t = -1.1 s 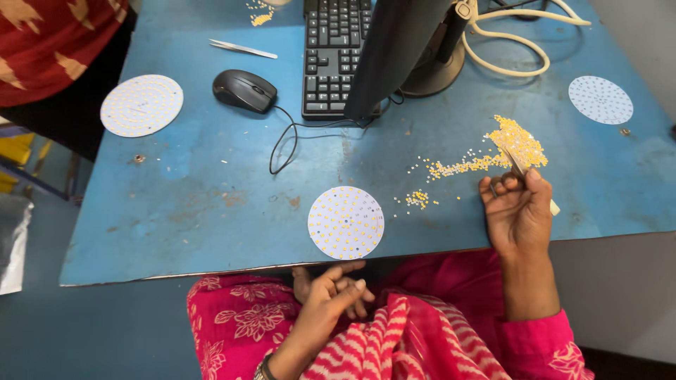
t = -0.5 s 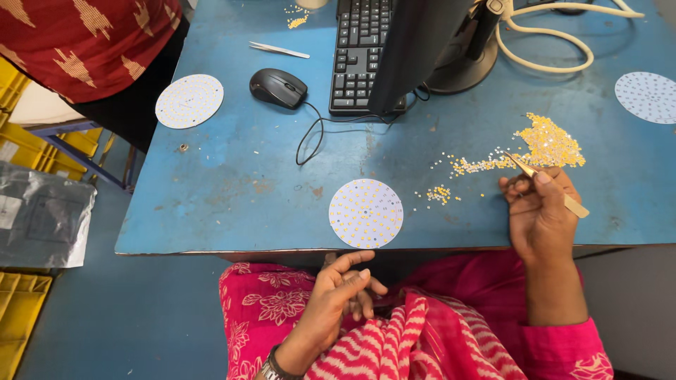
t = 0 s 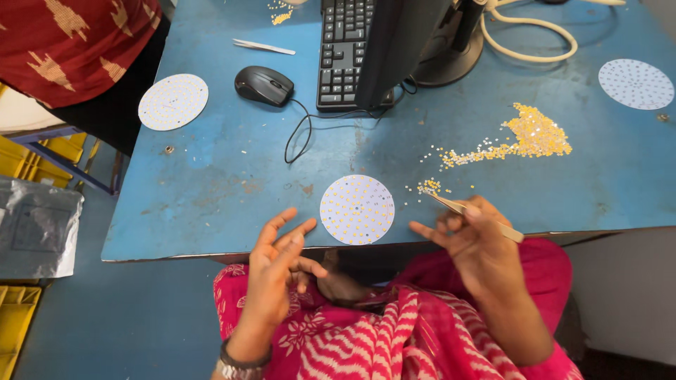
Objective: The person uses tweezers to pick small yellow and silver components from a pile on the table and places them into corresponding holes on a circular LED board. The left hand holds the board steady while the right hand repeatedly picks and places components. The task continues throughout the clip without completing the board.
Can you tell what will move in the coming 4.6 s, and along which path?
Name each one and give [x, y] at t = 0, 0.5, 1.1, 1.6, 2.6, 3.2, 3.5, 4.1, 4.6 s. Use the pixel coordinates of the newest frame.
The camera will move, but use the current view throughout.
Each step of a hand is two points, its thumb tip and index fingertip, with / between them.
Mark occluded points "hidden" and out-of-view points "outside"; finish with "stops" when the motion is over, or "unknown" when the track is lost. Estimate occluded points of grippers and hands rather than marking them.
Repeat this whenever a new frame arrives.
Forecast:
metal tweezers: [473, 215] [428, 216] [475, 211] [431, 194] [436, 180] [388, 184] [393, 188] [451, 178] [451, 184]
round white LED board: [357, 209] [354, 196] [344, 180] stops
tiny yellow LED chip: hidden hidden hidden hidden [406, 159] [355, 171] [354, 172] hidden hidden
left hand: [294, 238]/[294, 215] [305, 168]/[305, 156] [332, 123]/[340, 129] [329, 109]/[340, 112] [337, 109]/[347, 109] [340, 106]/[349, 106] [339, 107]/[349, 107] [338, 118]/[350, 117] [340, 117]/[351, 116]
right hand: [474, 210]/[469, 219] [426, 207]/[419, 217] [472, 205]/[465, 213] [417, 186]/[425, 185] [420, 174]/[427, 173] [373, 182]/[379, 176] [382, 184]/[391, 178] [437, 174]/[445, 171] [437, 181]/[445, 176]

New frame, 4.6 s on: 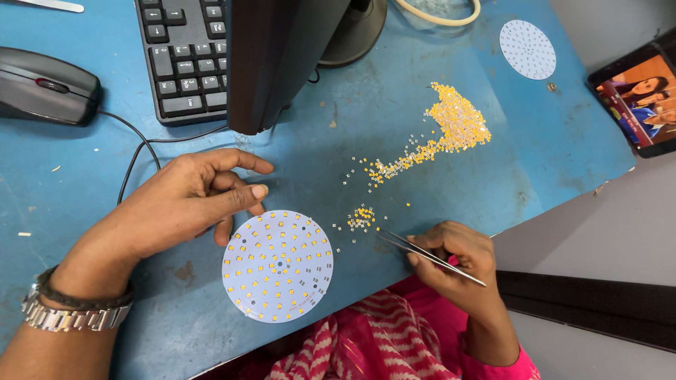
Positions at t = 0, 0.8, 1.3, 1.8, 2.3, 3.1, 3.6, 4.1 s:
metal tweezers: [432, 259] [383, 288] [385, 285] [463, 236] [456, 237] [397, 270] [445, 232] [437, 238]
tiny yellow LED chip: [377, 229] [320, 266] [319, 266] hidden hidden hidden hidden hidden
tiny yellow LED chip: [408, 205] [408, 205] [408, 205] [408, 205] [404, 207] [337, 261] hidden hidden
right hand: [412, 254]/[422, 248] [360, 286]/[370, 278] [365, 281]/[376, 272] [443, 227]/[451, 228] [438, 230]/[445, 223] [376, 274]/[383, 264] [417, 231]/[425, 228] [415, 237]/[425, 231]

